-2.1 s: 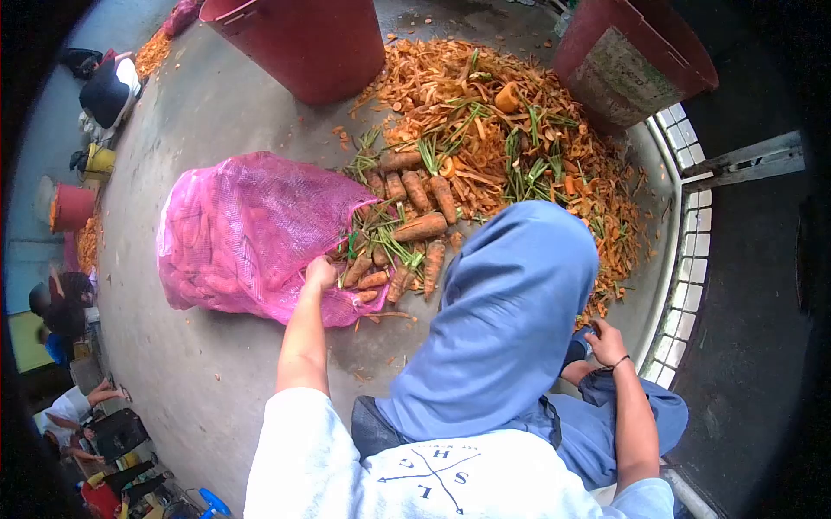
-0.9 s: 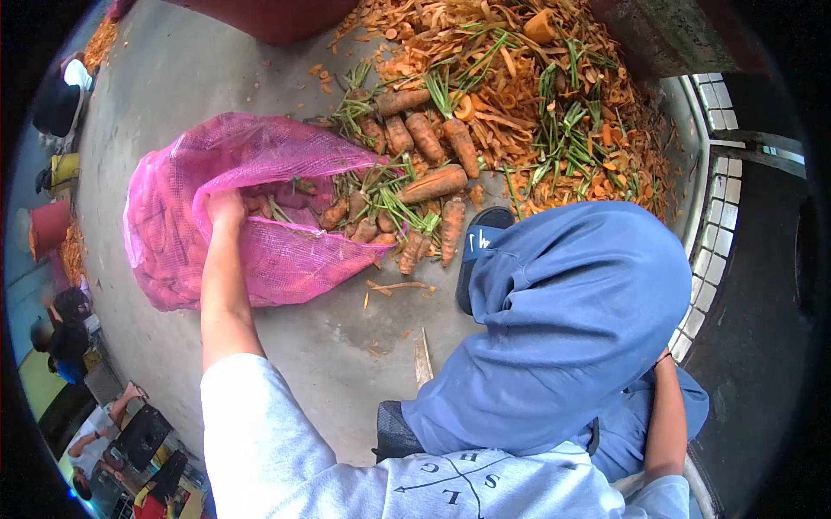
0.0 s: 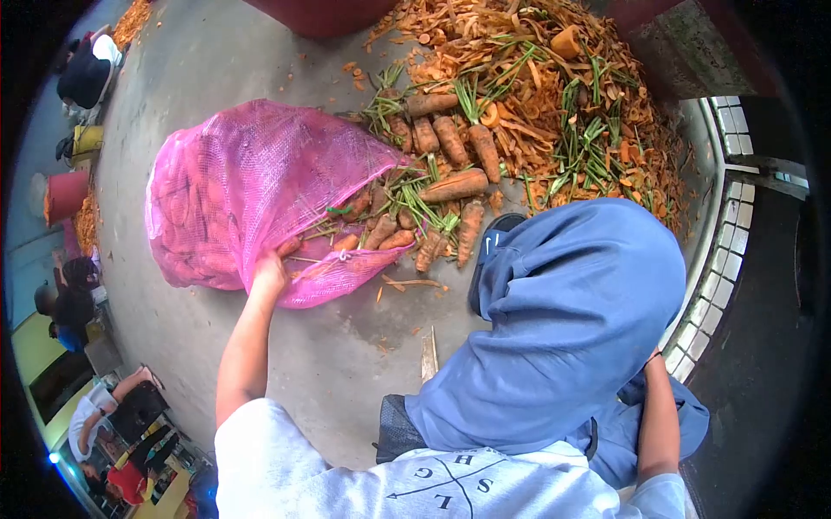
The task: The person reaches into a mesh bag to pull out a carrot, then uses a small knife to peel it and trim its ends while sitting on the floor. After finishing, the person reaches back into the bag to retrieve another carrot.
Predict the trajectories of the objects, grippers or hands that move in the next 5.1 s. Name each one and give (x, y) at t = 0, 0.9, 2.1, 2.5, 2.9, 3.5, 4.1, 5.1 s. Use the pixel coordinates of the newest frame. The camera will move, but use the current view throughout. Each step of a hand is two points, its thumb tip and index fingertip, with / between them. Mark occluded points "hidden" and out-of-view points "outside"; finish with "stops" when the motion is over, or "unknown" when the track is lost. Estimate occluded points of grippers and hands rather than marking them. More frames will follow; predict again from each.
pink mesh bag: (253, 197) (275, 188) (277, 248) stops
carrot: hidden hidden hidden hidden hidden (760, 269) (713, 312) (715, 339)
orange peeler: hidden hidden (627, 274) (632, 272) (633, 274) (768, 358) (732, 364) (730, 375)
left hand: (285, 269)/(270, 251) (310, 198)/(300, 198) (372, 233)/(358, 222) (396, 227)/(394, 225) (469, 132)/(495, 135) (777, 256)/(765, 259) (725, 302)/(716, 306) (729, 325)/(719, 334)
right hand: (621, 329)/(625, 322) (640, 342)/(640, 330) (613, 304)/(620, 293) (624, 269)/(629, 277) (635, 266)/(632, 275) (759, 364)/(758, 353) (721, 373)/(721, 368) (721, 383)/(722, 376)

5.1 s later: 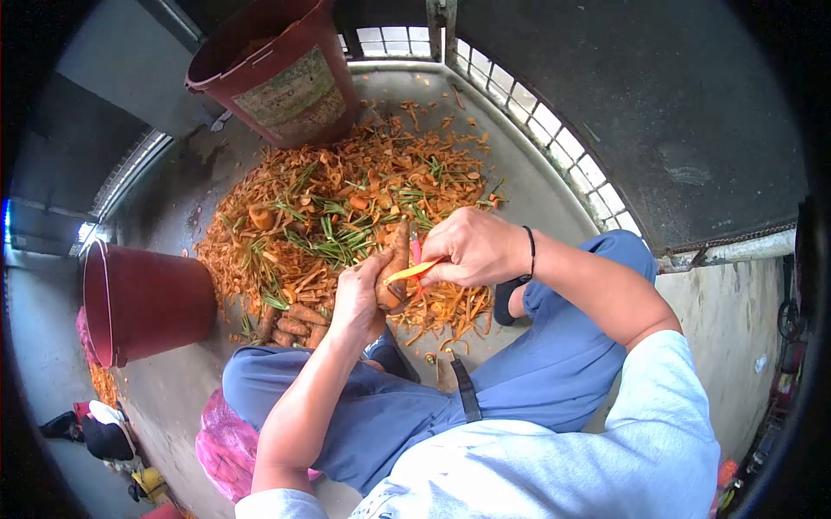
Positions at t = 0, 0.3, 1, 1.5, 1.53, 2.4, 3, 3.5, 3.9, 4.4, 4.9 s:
carrot: (393, 269) (399, 282) (393, 282) (382, 273) (383, 273) (395, 281) (385, 273) (384, 279) (399, 289) (388, 277) (385, 285)
orange peeler: (410, 272) (432, 229) (408, 274) (401, 283) (400, 286) (414, 268) (397, 291) (432, 204) (445, 211) (398, 298) (448, 177)
left hand: (382, 248)/(398, 257) (392, 260)/(405, 267) (382, 265)/(402, 270) (365, 256)/(386, 261) (367, 256)/(388, 262) (381, 263)/(399, 272) (364, 257)/(388, 263) (367, 266)/(388, 273) (378, 271)/(398, 284) (366, 258)/(392, 264) (361, 261)/(394, 276)
right hand: (428, 281)/(440, 266) (447, 241)/(462, 225) (421, 288)/(433, 278) (414, 294)/(429, 279) (412, 296)/(427, 280) (425, 282)/(437, 268) (407, 307)/(424, 288) (441, 212)/(454, 200) (451, 217)/(468, 204) (410, 308)/(434, 289) (450, 188)/(467, 182)

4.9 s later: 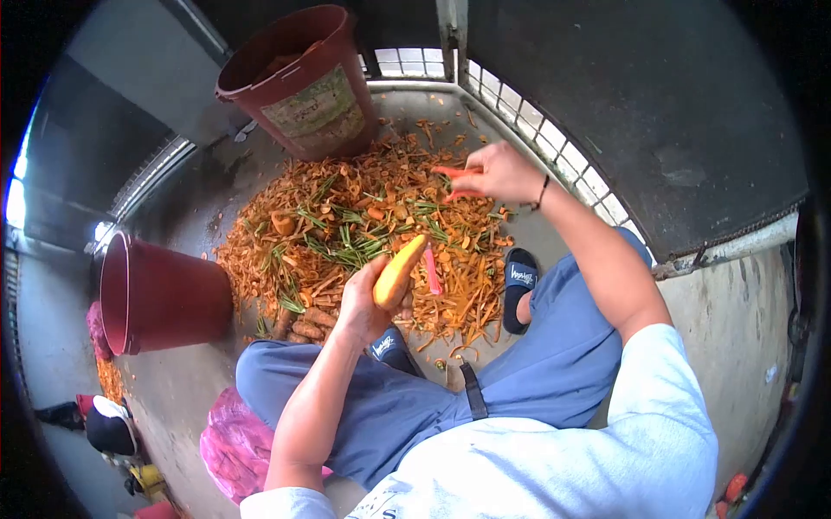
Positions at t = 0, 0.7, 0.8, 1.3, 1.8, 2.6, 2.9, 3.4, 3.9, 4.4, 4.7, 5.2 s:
carrot: (399, 274) (407, 282) (399, 278) (401, 272) (396, 279) (405, 287) (408, 290) (397, 280) (400, 277) (403, 281) (409, 285) (400, 284)
orange peeler: (456, 179) (465, 197) (469, 178) (409, 278) (422, 239) (427, 253) (421, 266) (454, 210) (410, 279) (421, 264) (425, 264) (429, 243)
left hand: (378, 251)/(408, 266) (390, 263)/(412, 277) (385, 259)/(405, 271) (387, 255)/(407, 259) (382, 262)/(400, 270) (391, 270)/(411, 272) (394, 271)/(415, 274) (386, 260)/(407, 271) (388, 256)/(406, 259) (390, 264)/(408, 270) (396, 267)/(415, 274) (389, 264)/(408, 273)
right hand: (458, 188)/(473, 184) (466, 203)/(482, 192) (467, 189)/(485, 181) (422, 291)/(429, 273) (440, 253)/(455, 240) (437, 261)/(454, 244) (433, 275)/(446, 259) (456, 225)/(477, 210) (425, 292)/(441, 273) (435, 280)/(444, 262) (437, 279)/(448, 259) (447, 253)/(464, 239)

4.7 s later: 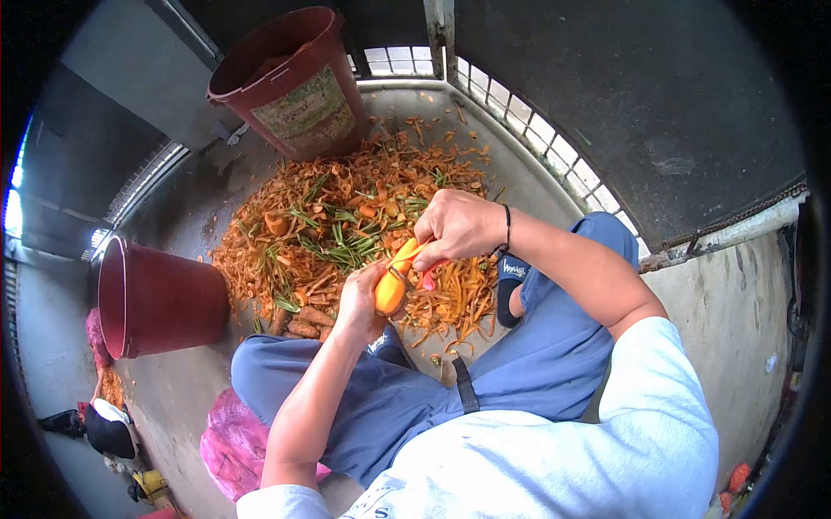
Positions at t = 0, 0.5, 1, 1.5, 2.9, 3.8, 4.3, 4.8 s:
carrot: (396, 278) (387, 277) (398, 280) (380, 265) (386, 273) (386, 276) (385, 269) (391, 276)
orange peeler: (410, 256) (413, 235) (412, 250) (400, 261) (433, 190) (426, 201) (399, 268) (409, 261)
left hand: (383, 260)/(402, 267) (377, 258)/(395, 267) (387, 261)/(401, 266) (371, 254)/(393, 255) (373, 257)/(393, 262) (377, 255)/(394, 262) (376, 247)/(395, 249) (380, 256)/(397, 262)
right hand: (422, 270)/(433, 251) (431, 244)/(448, 230) (422, 260)/(442, 243) (413, 275)/(428, 256) (439, 196)/(461, 187) (433, 210)/(458, 198) (410, 279)/(436, 258) (421, 273)/(444, 252)

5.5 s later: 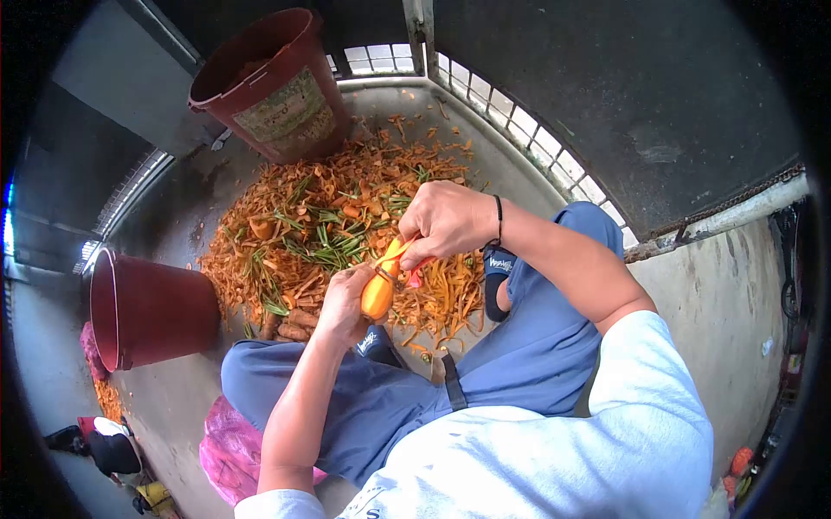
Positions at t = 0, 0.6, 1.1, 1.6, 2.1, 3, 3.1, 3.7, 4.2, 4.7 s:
carrot: (382, 282) (382, 281) (383, 283) (382, 281) (383, 283) (341, 235) (338, 236) (338, 236) (364, 221) (372, 223)
orange peeler: (396, 256) (399, 253) (404, 228) (400, 229) (405, 243) (416, 240) stops
small knife with pink handle: (414, 278) (414, 278) (414, 278) (414, 278) (414, 278) (414, 278) (414, 278) (335, 241) (306, 138) (359, 174)
left hand: (372, 262)/(388, 267) (376, 263)/(388, 269) (375, 264)/(388, 269) (371, 262)/(387, 272) (375, 262)/(391, 273) (323, 229)/(347, 226) (323, 231)/(344, 223) (310, 218)/(340, 218) (366, 220)/(373, 222) (372, 228)/(378, 227)
right hand: (409, 265)/(423, 247) (410, 268)/(431, 243) (415, 238)/(437, 219) (414, 240)/(434, 222) (421, 259)/(437, 235) (421, 260)/(434, 254) (407, 263)/(422, 258) (402, 256)/(403, 251) (412, 183)/(418, 176) (405, 223)/(405, 215)

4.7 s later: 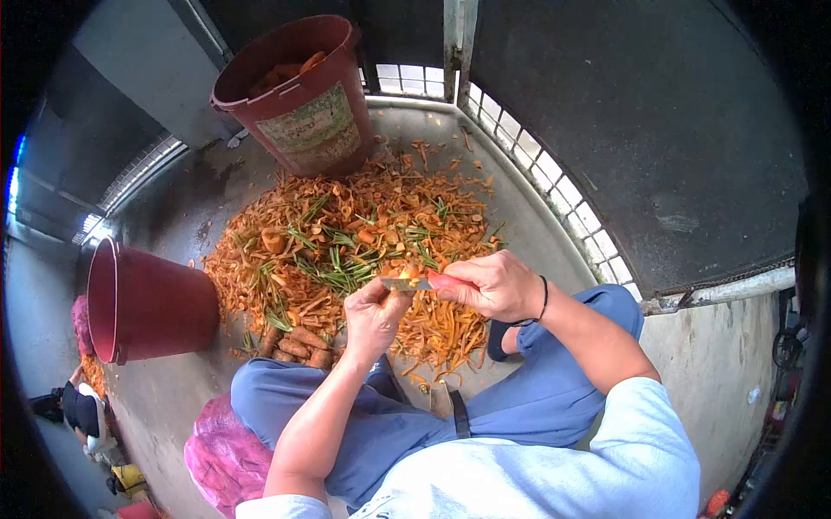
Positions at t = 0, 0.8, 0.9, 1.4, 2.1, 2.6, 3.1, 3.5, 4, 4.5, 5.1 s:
small knife with pink handle: (431, 283) (449, 260) (442, 278) (442, 285) (439, 285) (432, 287) (438, 264) (430, 279) (454, 236) (454, 244) (442, 249)
left hand: (404, 286)/(409, 284) (417, 289)/(405, 276) (419, 294)/(406, 277) (416, 298)/(401, 281) (416, 298)/(398, 285) (415, 296)/(394, 280) (415, 286)/(402, 275) (423, 293)/(409, 284) (418, 293)/(398, 284) (381, 273)/(388, 267) (359, 274)/(354, 262)
right hand: (443, 295)/(442, 282) (459, 276)/(459, 262) (457, 293)/(456, 273) (456, 299)/(469, 280) (453, 295)/(462, 285) (443, 298)/(445, 290) (447, 277)/(461, 271) (443, 295)/(455, 281) (457, 247)/(468, 250) (437, 286)/(440, 271) (436, 272)/(443, 287)

